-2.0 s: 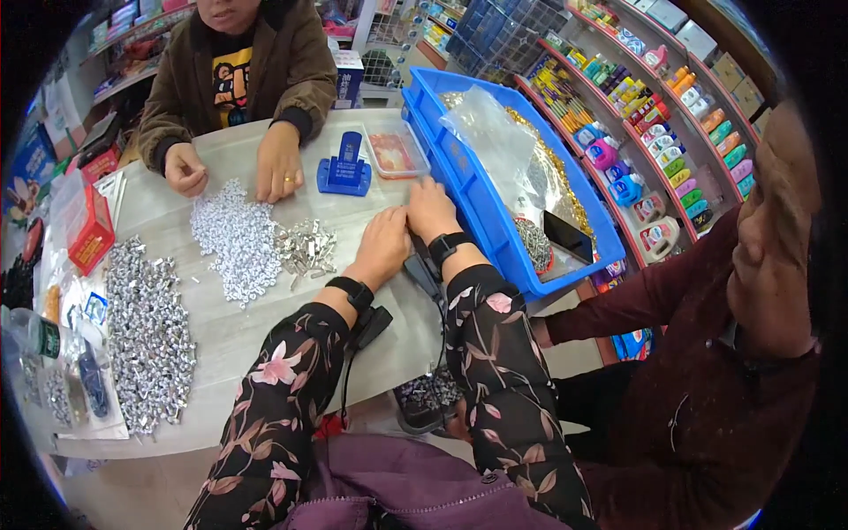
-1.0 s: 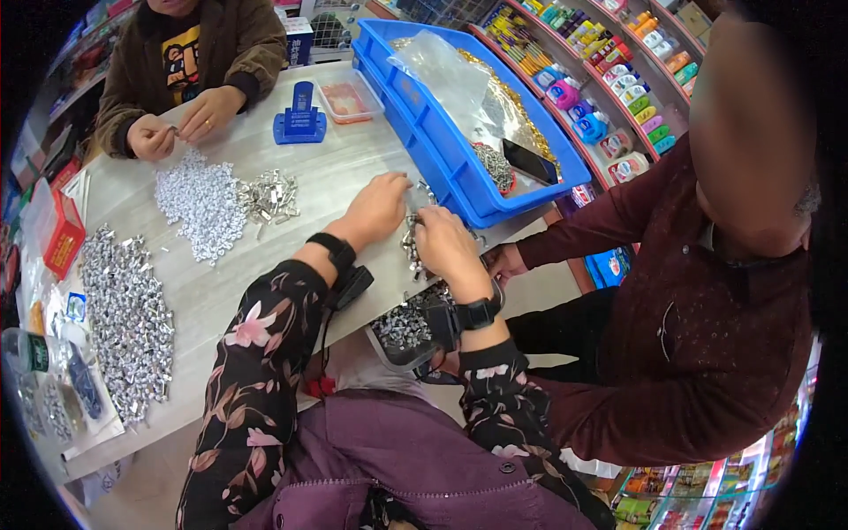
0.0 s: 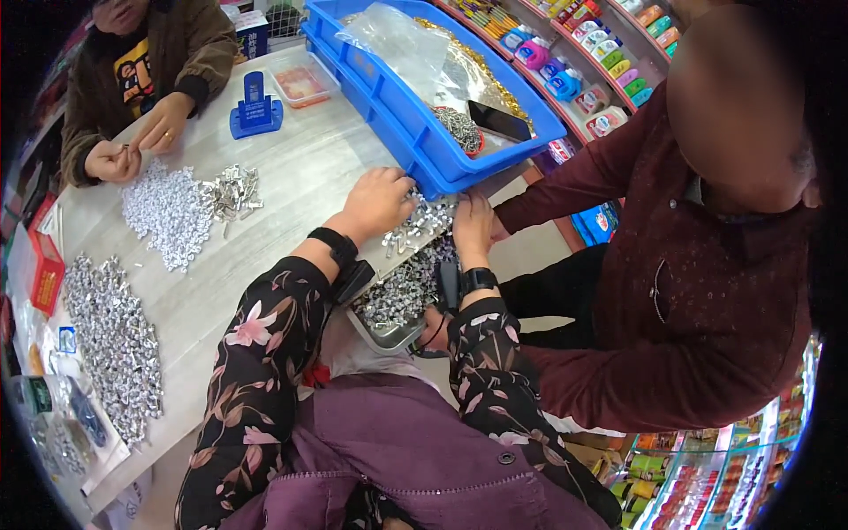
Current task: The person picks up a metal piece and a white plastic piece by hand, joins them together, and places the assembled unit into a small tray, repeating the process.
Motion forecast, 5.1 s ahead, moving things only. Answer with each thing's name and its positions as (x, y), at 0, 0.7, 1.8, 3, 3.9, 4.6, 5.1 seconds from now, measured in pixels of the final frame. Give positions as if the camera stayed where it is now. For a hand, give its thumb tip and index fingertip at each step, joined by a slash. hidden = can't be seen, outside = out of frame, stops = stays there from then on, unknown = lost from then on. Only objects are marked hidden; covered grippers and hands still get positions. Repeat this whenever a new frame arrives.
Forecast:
bunch of assembled silver pieces: (421, 221) (418, 279) hidden hidden hidden hidden hidden
small metal piece: hidden hidden (259, 244) (217, 238) (208, 284) (206, 284) (201, 289)
left hand: (412, 203)/(411, 184) (427, 236)/(434, 220) (240, 308)/(235, 296) (203, 284)/(199, 286) (195, 294)/(199, 288) (205, 289)/(205, 286) (197, 292)/(197, 292)
right hand: (466, 199)/(468, 192) (440, 218)/(437, 213) (263, 252)/(262, 238) (227, 234)/(225, 230) (219, 284)/(212, 282) stops

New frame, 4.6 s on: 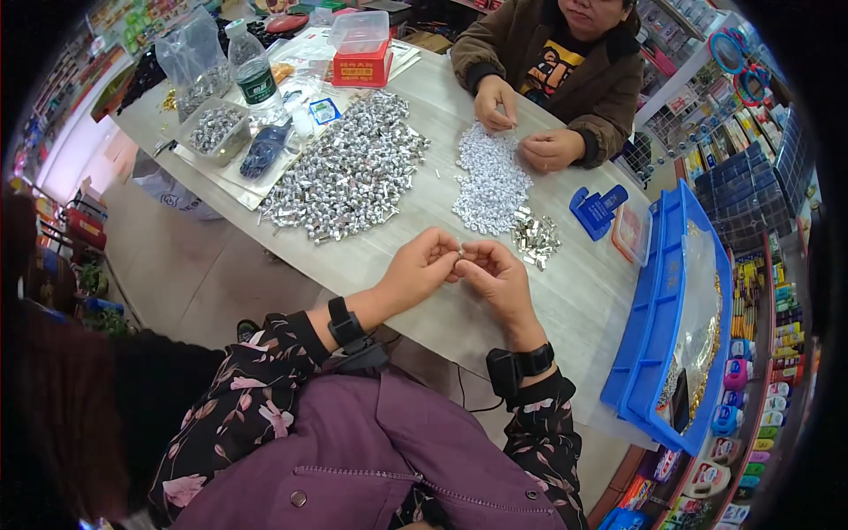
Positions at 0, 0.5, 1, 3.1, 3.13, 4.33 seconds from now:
small metal piece: hidden hidden (516, 240) (474, 246) (474, 245) hidden
small white plastic piece: hidden hidden (462, 221) (472, 245) (472, 243) hidden
left hand: (458, 252)/(458, 249) (450, 244)/(447, 243) (458, 233)/(457, 222) (466, 241)/(468, 242) (466, 240)/(469, 242) (471, 248)/(469, 240)
right hand: (464, 262)/(465, 253) (461, 262)/(461, 251) (518, 250)/(524, 246) (478, 251)/(479, 242) (476, 253)/(478, 243) (473, 258)/(475, 251)

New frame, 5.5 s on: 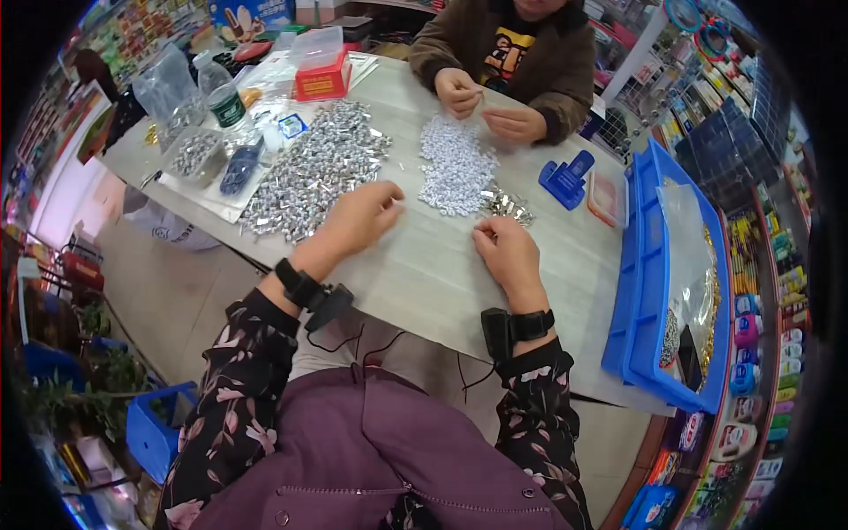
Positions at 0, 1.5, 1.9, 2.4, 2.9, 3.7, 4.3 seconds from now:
small metal piece: (476, 229) (463, 219) (441, 224) (448, 231) hidden hidden hidden
small white plastic piece: hidden (438, 207) (435, 218) (443, 227) hidden hidden hidden
left hand: (397, 209)/(396, 196) (430, 199)/(435, 201) (425, 209)/(433, 206) (436, 221)/(443, 220) (439, 234)/(438, 232) (359, 178)/(355, 170) (460, 225)/(458, 220)
right hand: (479, 235)/(484, 228) (469, 221)/(467, 216) (452, 233)/(450, 231) (456, 238)/(452, 233) (446, 243)/(444, 237) (499, 222)/(500, 215) (481, 234)/(486, 229)

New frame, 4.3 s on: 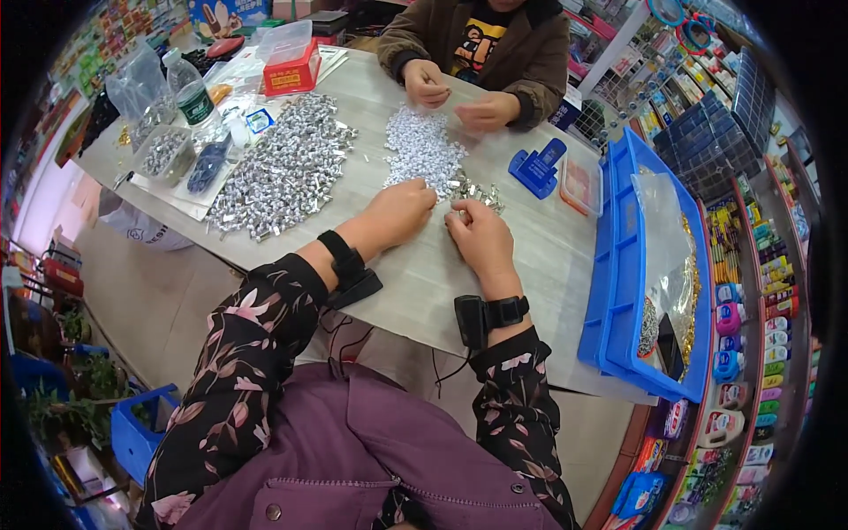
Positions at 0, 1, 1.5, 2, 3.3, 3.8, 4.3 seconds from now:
small metal piece: (449, 212) (407, 219) (412, 223) hidden hidden hidden hidden
left hand: (429, 211)/(428, 206) (395, 209)/(401, 211) (409, 223)/(409, 225) (413, 233)/(402, 235) (391, 195)/(389, 192) (422, 212)/(425, 212) (430, 217)/(435, 217)
right hand: (450, 220)/(456, 215) (415, 226)/(412, 221) (415, 231)/(414, 224) (410, 241)/(414, 237) (467, 218)/(474, 216) (472, 221)/(480, 221) (465, 214)/(472, 212)

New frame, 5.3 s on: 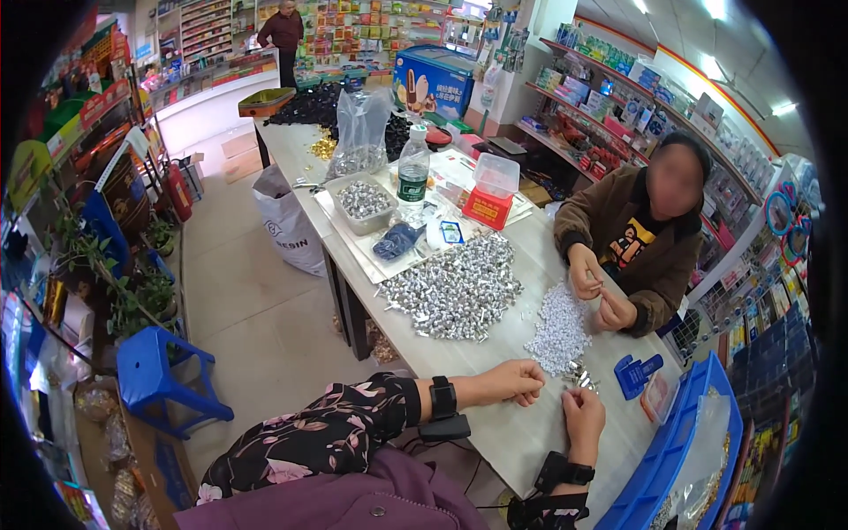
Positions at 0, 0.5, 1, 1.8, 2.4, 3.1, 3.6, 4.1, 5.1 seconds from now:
small metal piece: (566, 388) (540, 378) (540, 381) (536, 386) hidden hidden hidden hidden hidden
small metal piece: hidden hidden hidden hidden hidden (565, 390) (536, 384) (537, 387) hidden
left hand: (542, 384)/(541, 386) (537, 369)/(537, 371) (537, 371)/(538, 371) (537, 392)/(532, 383) (497, 321)/(493, 314) (525, 348)/(518, 341) (533, 378)/(535, 379) (532, 372)/(533, 374) (538, 391)/(534, 385)
right hand: (569, 397)/(573, 395) (544, 385)/(543, 381) (543, 389)/(543, 386) (534, 391)/(534, 389) (577, 389)/(580, 384) (567, 397)/(571, 397) (541, 392)/(540, 385) (545, 392)/(543, 388) (535, 396)/(535, 388)

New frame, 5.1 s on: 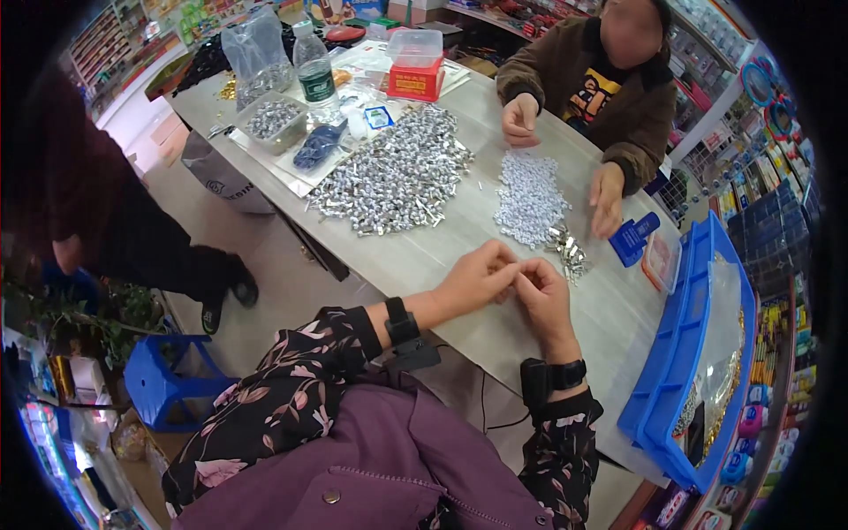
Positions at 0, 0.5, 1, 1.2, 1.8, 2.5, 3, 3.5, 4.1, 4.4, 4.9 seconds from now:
small metal piece: hidden hidden (561, 264) (558, 265) (524, 262) (512, 261) hidden hidden hidden hidden hidden
small white plastic piece: hidden hidden hidden (500, 228) (519, 261) (509, 260) hidden hidden hidden hidden hidden
small white plastic piece: hidden hidden hidden hidden hidden hidden hidden hidden hidden (497, 225) (512, 244)
left hand: (517, 270)/(512, 264) (493, 228)/(492, 219) (486, 232)/(479, 226) (490, 237)/(488, 236) (513, 256)/(518, 259) (509, 252)/(512, 255) (522, 267)/(517, 262) (481, 216)/(477, 215) (498, 228)/(494, 218) (492, 231)/(487, 226) (508, 237)/(506, 240)
right hand: (516, 277)/(515, 267) (560, 269)/(565, 264) (558, 274)/(562, 272) (559, 274)/(562, 274) (531, 267)/(531, 264) (518, 267)/(519, 264) (522, 275)/(524, 271) (546, 258)/(547, 245) (547, 264)/(552, 252) (543, 267)/(548, 264) (537, 266)/(540, 269)

